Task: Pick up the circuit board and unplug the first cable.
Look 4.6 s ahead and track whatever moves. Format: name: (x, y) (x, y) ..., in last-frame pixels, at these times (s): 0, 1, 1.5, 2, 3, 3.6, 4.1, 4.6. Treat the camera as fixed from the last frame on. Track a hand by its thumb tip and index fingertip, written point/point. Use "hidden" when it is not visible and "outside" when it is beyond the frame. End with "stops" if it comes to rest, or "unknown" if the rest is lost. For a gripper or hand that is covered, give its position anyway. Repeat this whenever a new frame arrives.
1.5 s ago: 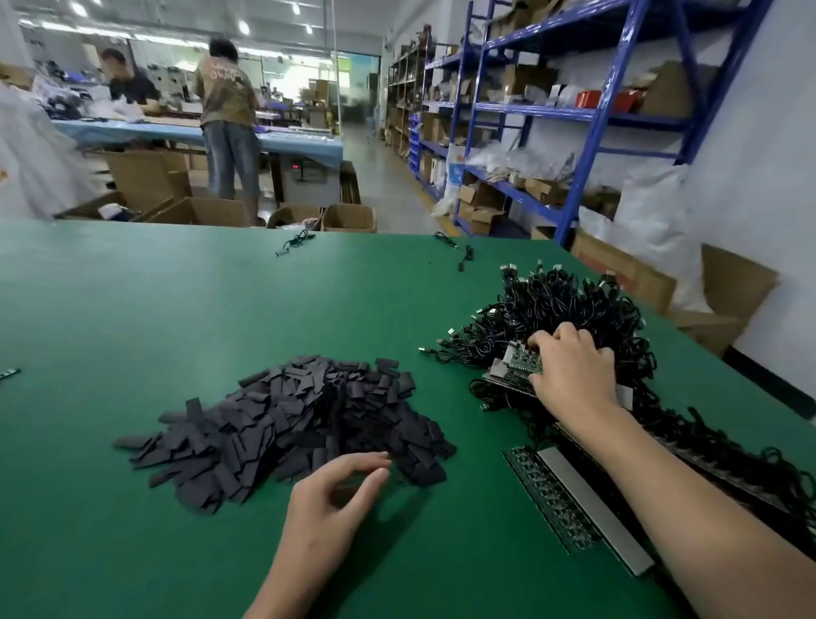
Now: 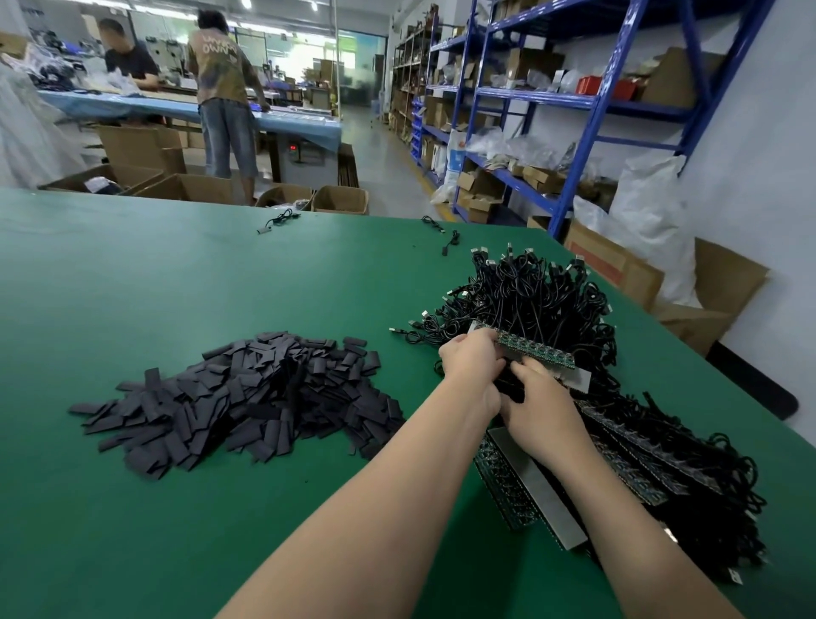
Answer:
green circuit board strip with cables: (525, 346) (589, 237) (403, 147) (101, 575) (300, 480) (285, 498) (285, 499) (283, 512)
black cable with small board connector: hidden hidden hidden hidden outside outside outside (192, 614)
left hand: (494, 340)/(487, 338) (573, 241)/(572, 239) (378, 92)/(450, 125) (293, 469)/(309, 526) (258, 509)/(271, 481) (282, 494)/(284, 502) (271, 496)/(281, 498) (253, 462)/(263, 461)
right hand: (497, 389)/(505, 361) (492, 390)/(509, 352) (488, 390)/(517, 340) (295, 436)/(268, 439) (343, 492)/(365, 475) (289, 497)/(298, 497) (278, 501)/(283, 507) (274, 487)/(274, 474)

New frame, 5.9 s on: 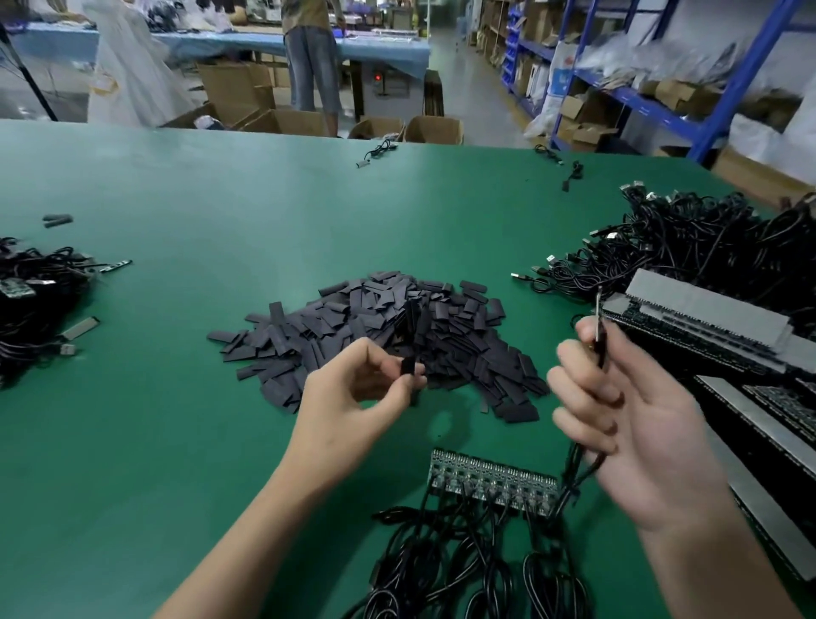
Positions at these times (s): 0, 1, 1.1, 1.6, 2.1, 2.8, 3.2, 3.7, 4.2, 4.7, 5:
black cable with small board connector: (578, 459) (587, 482) (585, 481) (585, 480) (583, 477) (584, 476) (598, 484) (587, 480) (503, 434) (503, 440) (499, 442)
black protective sleeve: (408, 370) (418, 419) (419, 422) (421, 430) (423, 432) (429, 435) (424, 426) (431, 438) (439, 411) stops
left hand: (404, 382)/(391, 385) (422, 428)/(427, 405) (422, 431)/(430, 411) (426, 437)/(435, 413) (426, 439)/(437, 416) (439, 444)/(445, 417) (434, 432)/(437, 409) (443, 444)/(447, 421) (415, 409)/(417, 391) (423, 412)/(429, 390) (419, 401)/(421, 382)
right hand: (601, 330)/(587, 351) (466, 424)/(469, 454) (466, 426)/(469, 456) (457, 434)/(469, 467) (456, 434)/(466, 467) (453, 437)/(459, 464) (467, 430)/(466, 446) (456, 438)/(457, 459) (466, 424)/(455, 439) (464, 423)/(449, 440) (459, 422)/(442, 440)

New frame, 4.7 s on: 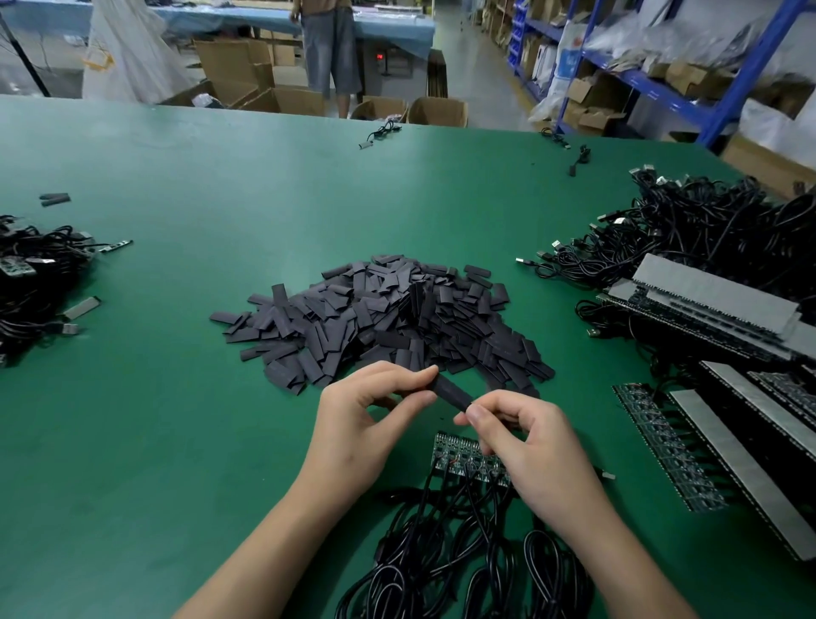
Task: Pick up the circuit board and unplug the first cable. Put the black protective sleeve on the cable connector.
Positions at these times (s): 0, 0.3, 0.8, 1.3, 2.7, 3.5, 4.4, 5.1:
green circuit board strip with cables: (476, 461) (476, 461) (476, 461) (483, 466) (476, 468) (469, 455) (458, 440) (453, 441)
black cable with small board connector: (507, 422) (503, 425) (508, 423) (611, 464) (504, 403) (453, 233) (461, 236) (461, 236)
black protective sleeve: (450, 392) (446, 390) (455, 384) (476, 388) (457, 354) (421, 209) (430, 211) (430, 211)
left hand: (427, 394)/(434, 373) (424, 383)/(426, 364) (432, 394)/(439, 365) (460, 459)/(447, 434) (394, 354)/(409, 340) (459, 461)/(435, 429) (426, 433)/(430, 413) (427, 427)/(426, 434)
right hand: (468, 405)/(454, 422) (463, 404)/(446, 422) (470, 400)/(457, 420) (490, 404)/(486, 415) (477, 378)/(471, 371) (465, 228)/(469, 219) (431, 426)/(435, 426) (423, 426)/(433, 438)

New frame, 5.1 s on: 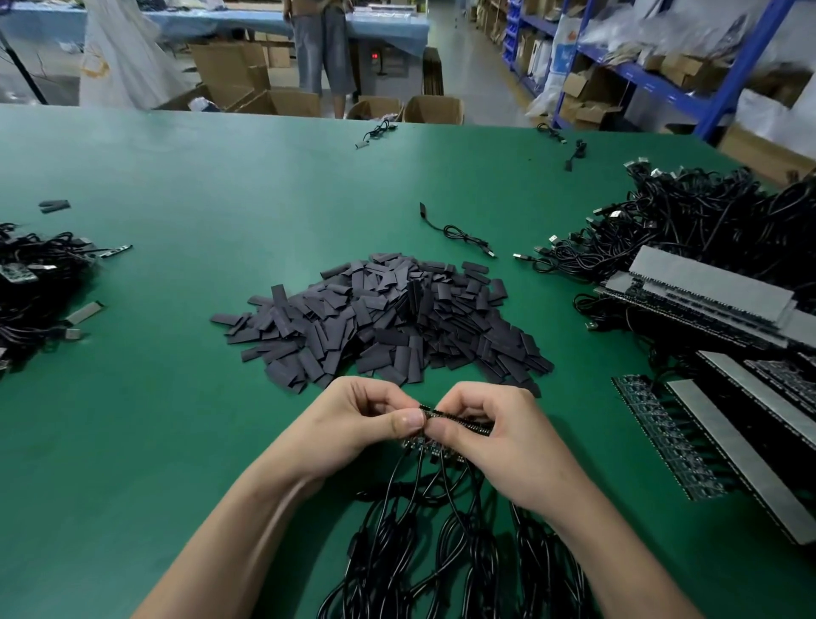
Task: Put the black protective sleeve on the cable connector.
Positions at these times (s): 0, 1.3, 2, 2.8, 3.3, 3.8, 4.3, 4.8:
green circuit board strip with cables: (451, 433) (484, 459) stops
black cable with small board connector: (370, 536) (510, 450) (611, 460) (609, 459) (618, 464) (620, 464) (615, 459) (610, 453)
black protective sleeve: hidden hidden (338, 347) (422, 414) (422, 423) (428, 432) (431, 424) (438, 430)
left hand: (427, 421)/(426, 429) (347, 326)/(333, 313) (353, 349)/(349, 335) (427, 422)/(432, 405) (432, 429)/(438, 414) (438, 439)/(445, 421) (437, 429)/(437, 406) (447, 434)/(446, 414)
right hand: (423, 421)/(434, 433) (547, 329)/(521, 357) (462, 391)/(461, 421) (462, 419)/(475, 453) (460, 425)/(471, 455) (460, 426)/(475, 462) (459, 428)/(462, 446) (459, 434)/(457, 454)

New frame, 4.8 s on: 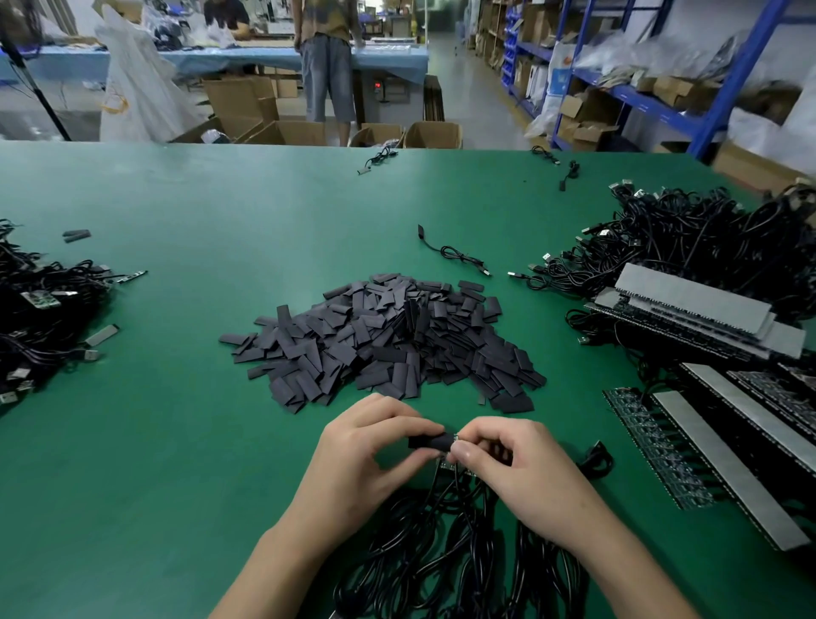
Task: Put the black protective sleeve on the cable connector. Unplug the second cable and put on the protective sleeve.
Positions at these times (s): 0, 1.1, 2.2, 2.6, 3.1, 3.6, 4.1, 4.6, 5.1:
green circuit board strip with cables: (455, 465) (455, 465) (455, 465) (455, 465) (455, 465) (455, 465) (455, 465) (455, 465) (454, 418)
black cable with small board connector: (594, 462) (578, 441) (573, 439) (574, 438) (573, 435) (569, 433) (487, 431) (514, 314) (465, 224)
black protective sleeve: (431, 442) (438, 423) (434, 439) (437, 437) (444, 416) (439, 413) (395, 387) (450, 246) (431, 206)
left hand: (439, 446)/(439, 426) (428, 432)/(423, 393) (436, 444)/(434, 421) (440, 443)/(437, 419) (424, 424)/(420, 395) (418, 412)/(426, 393) (376, 388)/(378, 371) (417, 409)/(420, 382) (468, 472)/(463, 427)
right hand: (451, 446)/(450, 465) (460, 432)/(453, 445) (455, 442)/(453, 461) (456, 443)/(453, 460) (460, 428)/(455, 444) (452, 434)/(453, 449) (468, 436)/(473, 441) (511, 310)/(507, 318) (470, 220)/(470, 230)

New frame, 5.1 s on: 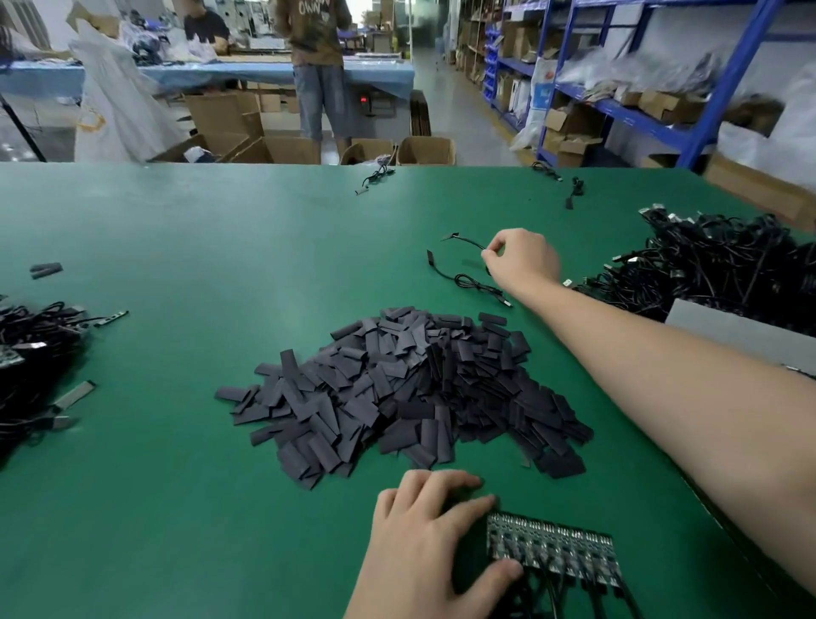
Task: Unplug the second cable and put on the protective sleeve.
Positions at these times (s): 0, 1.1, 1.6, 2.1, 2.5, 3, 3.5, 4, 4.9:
green circuit board strip with cables: (553, 550) outside outside outside outside outside (610, 611) outside hidden
black cable with small board connector: (490, 255) (520, 300) stops
black protective sleeve: (451, 236) (462, 279) stops
small circuit board segment with black cables: hidden (493, 523) (494, 533) (492, 538) (490, 541) (488, 538) (492, 523) (501, 520) (512, 516)
left hand: (536, 574)/(512, 502) (496, 527)/(503, 502) (499, 526)/(495, 528) (496, 524)/(495, 540) (499, 524)/(494, 542) (490, 522)/(491, 530) (490, 508)/(486, 518) (495, 511)/(496, 512) (510, 513)/(512, 517)
right hand: (491, 248)/(490, 258) (505, 525)/(501, 517) (494, 523)/(500, 528) (489, 526)/(501, 535) (490, 526)/(499, 539) (491, 524)/(502, 536) (498, 530)/(494, 511) (500, 512)/(528, 553) (520, 489)/(539, 547)

